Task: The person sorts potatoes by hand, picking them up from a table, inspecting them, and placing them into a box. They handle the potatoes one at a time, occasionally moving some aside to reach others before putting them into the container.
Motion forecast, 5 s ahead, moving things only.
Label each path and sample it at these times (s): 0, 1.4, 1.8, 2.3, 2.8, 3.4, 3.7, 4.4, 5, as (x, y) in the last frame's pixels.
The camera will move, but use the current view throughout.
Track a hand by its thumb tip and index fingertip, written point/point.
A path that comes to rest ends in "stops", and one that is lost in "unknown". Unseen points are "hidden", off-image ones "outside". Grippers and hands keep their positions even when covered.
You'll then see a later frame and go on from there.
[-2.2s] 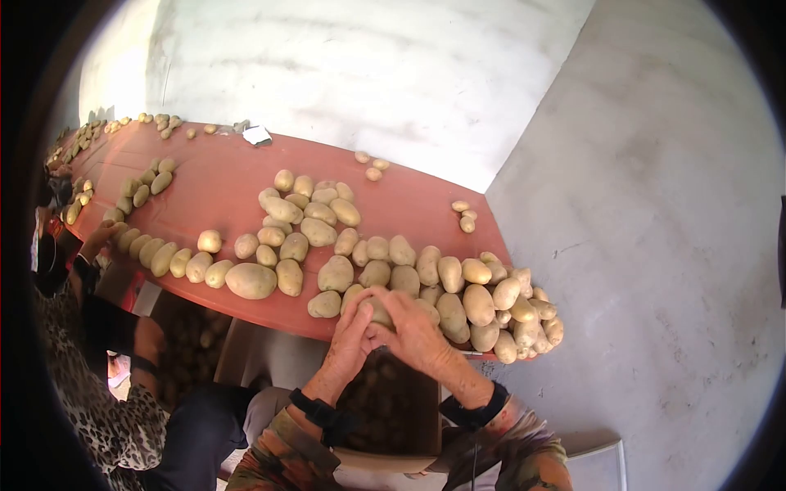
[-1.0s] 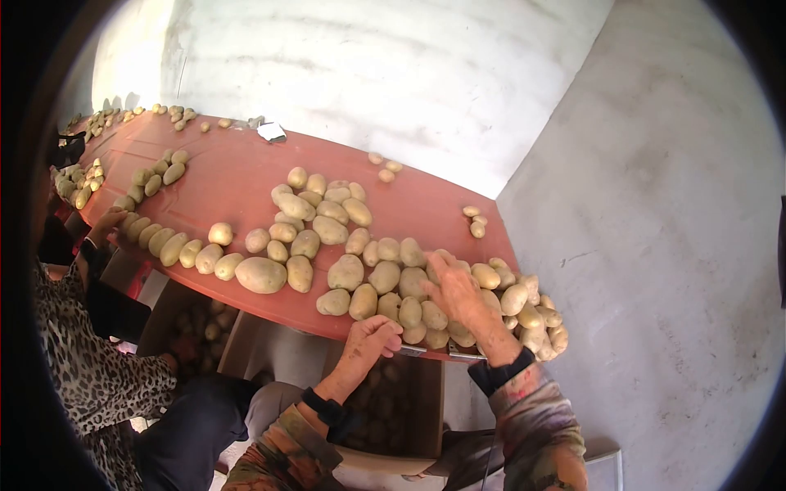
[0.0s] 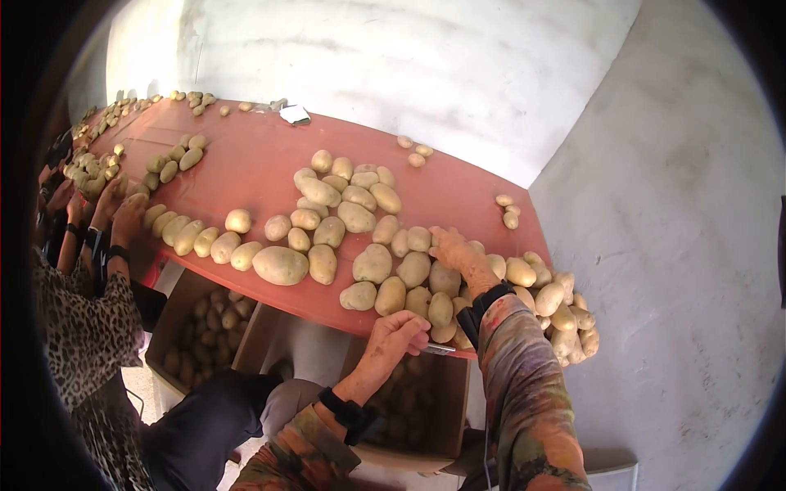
pale oval potato: (438, 242) (417, 389) (415, 401) hidden hidden hidden hidden hidden hidden
pale rounded potato: (419, 238) (419, 238) (419, 238) (419, 238) (403, 239) (439, 243) (436, 332) hidden hidden
left hand: (421, 320)/(428, 328) (443, 354)/(442, 362) (447, 378)/(443, 376) (446, 384)/(440, 380) (450, 374)/(442, 374) (436, 325)/(447, 345) (417, 307)/(442, 324) (456, 392)/(449, 388) (449, 388)/(438, 373)
right hand: (431, 253)/(434, 231) (467, 346)/(474, 324) (465, 320)/(470, 297) (427, 261)/(426, 239) (413, 246)/(406, 228) (434, 251)/(431, 227) (436, 348)/(446, 306) (499, 324)/(505, 308) (496, 338)/(503, 321)

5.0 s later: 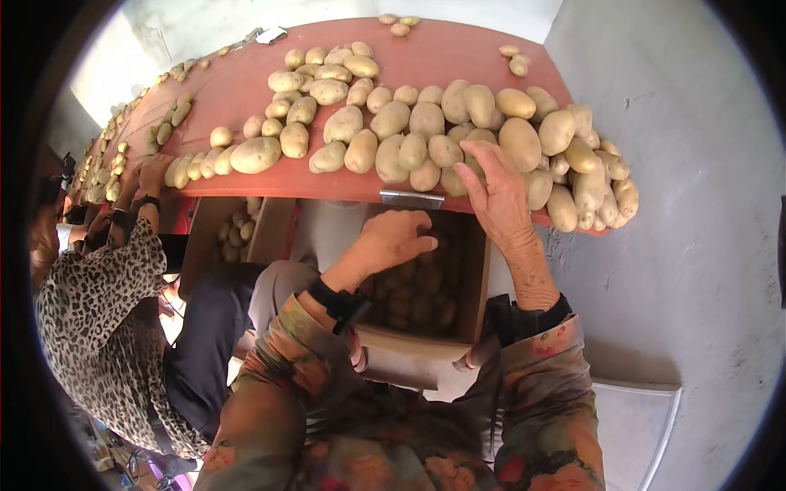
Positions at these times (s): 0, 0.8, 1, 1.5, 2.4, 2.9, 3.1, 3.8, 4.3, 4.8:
small pale oval potato: (413, 151) (413, 151) (413, 151) (408, 153) (386, 223) (397, 243) (398, 242) hidden hidden hidden
small tan oval potato: (445, 150) (445, 150) hidden hidden (442, 148) (440, 147) (439, 148) (442, 146) (377, 199) (413, 226)
left hand: (431, 244)/(423, 228) (359, 159)/(375, 163) (365, 163)/(381, 169) (375, 169)/(390, 176) (406, 185)/(405, 201) (419, 212)/(417, 224) (419, 211)/(419, 224) (414, 194)/(420, 209) (361, 153)/(386, 153) (427, 227)/(428, 228)
right hand: (463, 168)/(470, 145) (456, 164)/(467, 132) (427, 167)/(438, 126) (406, 167)/(405, 132) (442, 147)/(452, 121) (436, 159)/(443, 131) (436, 162)/(440, 129) (443, 159)/(444, 126) (376, 214)/(375, 166) (445, 164)/(458, 142)

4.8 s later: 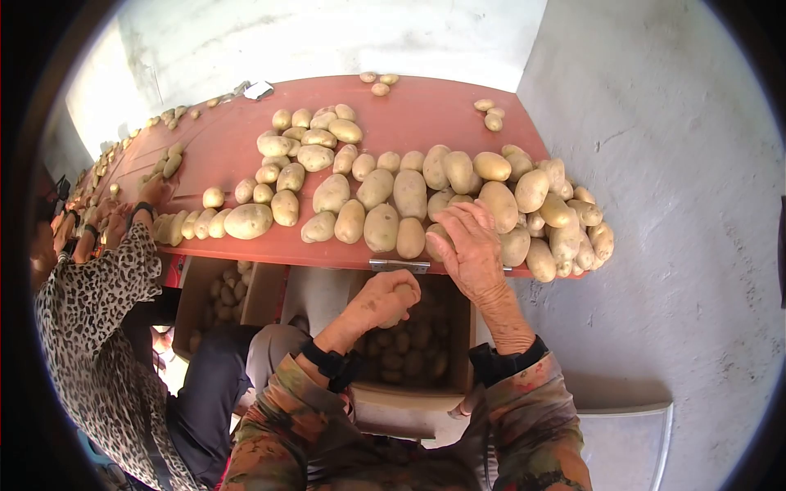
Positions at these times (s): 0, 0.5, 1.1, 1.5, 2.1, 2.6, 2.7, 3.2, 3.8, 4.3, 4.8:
small tan oval potato: (403, 292) (395, 332) hidden hidden hidden hidden hidden hidden hidden hidden hidden
smooth beige oval potato: (532, 190) (532, 190) (532, 190) (532, 190) (532, 190) (532, 190) (532, 190) (532, 190) (533, 196) (540, 192) (431, 271)
right hand: (431, 238)/(442, 216) (459, 246)/(451, 224) (470, 230)/(459, 208) (469, 232)/(458, 206) (462, 243)/(461, 208) (512, 216)/(528, 181) (534, 211)/(556, 180) (520, 202)/(544, 171) (522, 206)/(546, 178) (530, 199)/(557, 173) (431, 283)/(427, 242)

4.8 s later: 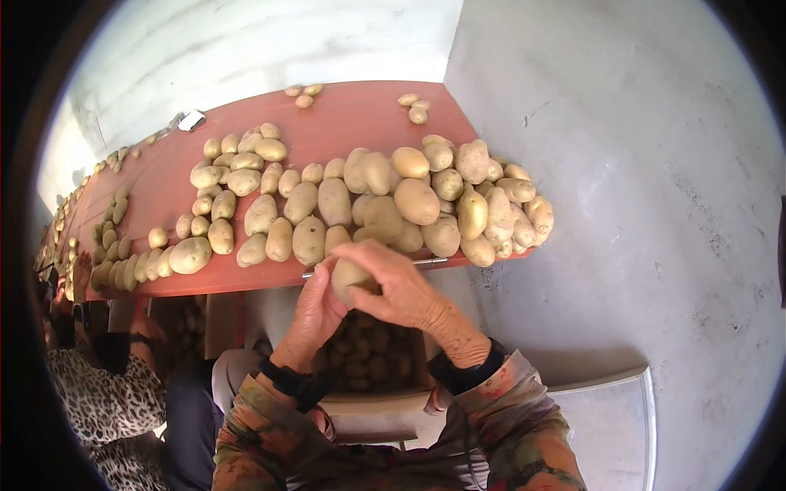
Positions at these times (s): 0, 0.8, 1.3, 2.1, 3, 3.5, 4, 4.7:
smooth beige oval potato: (352, 279) (344, 347) hidden hidden hidden hidden hidden hidden
long yellow potato: (472, 214) (472, 214) (462, 213) (357, 281) (352, 318) (351, 350) hidden hidden
left hand: (320, 261)/(350, 252) (371, 324)/(370, 325) (370, 322)/(363, 315) (343, 270)/(364, 255) (375, 325)/(358, 325) (371, 323)/(359, 314) (372, 321)/(363, 318) (371, 316)/(368, 315)
right hand: (351, 291)/(338, 251) (466, 218)/(490, 195) (463, 224)/(481, 199) (361, 277)/(362, 245) (415, 216)/(424, 190) (415, 221)/(422, 187) (418, 225)/(420, 183) (414, 225)/(418, 180)

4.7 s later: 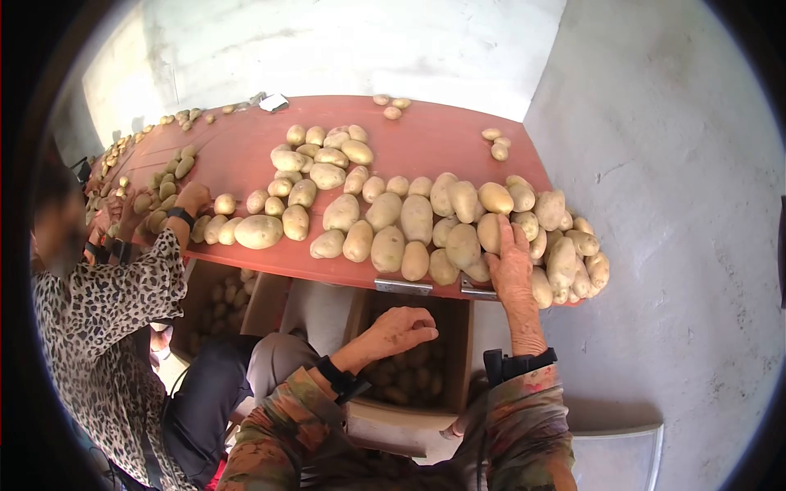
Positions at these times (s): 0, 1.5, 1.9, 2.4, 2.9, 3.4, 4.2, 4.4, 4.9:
large orange-tan potato: (491, 233) (398, 286) (409, 342) hidden hidden hidden hidden hidden hidden
golden oval potato: (495, 198) (495, 198) (491, 241) (487, 240) (491, 238) (406, 305) hidden hidden hidden
dusty brown oval potato: (462, 245) (462, 245) (462, 245) (462, 245) (462, 245) (462, 245) (463, 240) (467, 235) (380, 305)
left hand: (438, 332)/(432, 330) (382, 263)/(399, 254) (434, 350)/(419, 333) (430, 336)/(421, 322) (416, 259)/(426, 264) (419, 255)/(439, 266) (413, 260)/(422, 268) (401, 247)/(415, 258) (403, 263)/(411, 273)
right hand: (490, 257)/(503, 217) (417, 298)/(421, 260) (505, 233)/(513, 217) (488, 256)/(497, 227) (496, 248)/(506, 219) (441, 258)/(448, 228) (451, 251)/(472, 220) (459, 239)/(472, 215) (445, 223)/(460, 194)

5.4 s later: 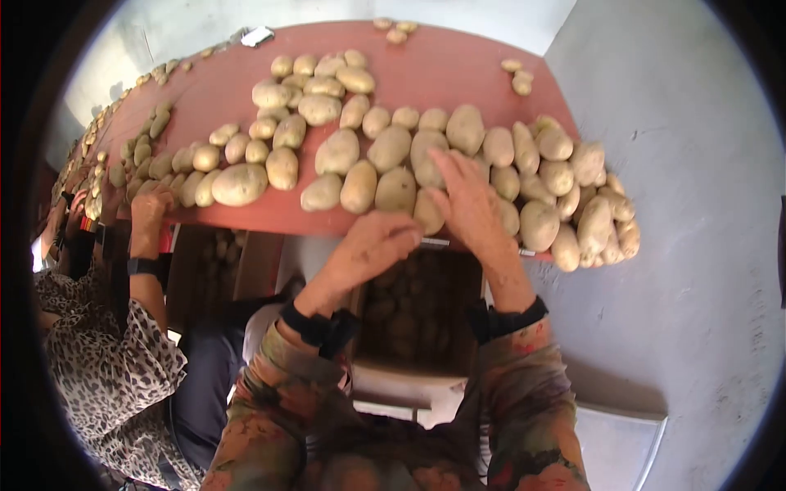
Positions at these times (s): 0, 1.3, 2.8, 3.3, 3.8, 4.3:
large pale oblong potato: (464, 129) (464, 129) (464, 129) (462, 123) (460, 121) (392, 208)
left hand: (419, 240)/(415, 243) (412, 278)/(404, 266) (393, 185)/(408, 193) (393, 185)/(406, 195) (396, 187)/(409, 195) (392, 180)/(406, 177)
right hand: (430, 192)/(435, 153) (485, 166)/(485, 163) (488, 182)/(504, 153) (447, 142)/(468, 109) (450, 126)/(477, 100) (420, 182)/(435, 153)

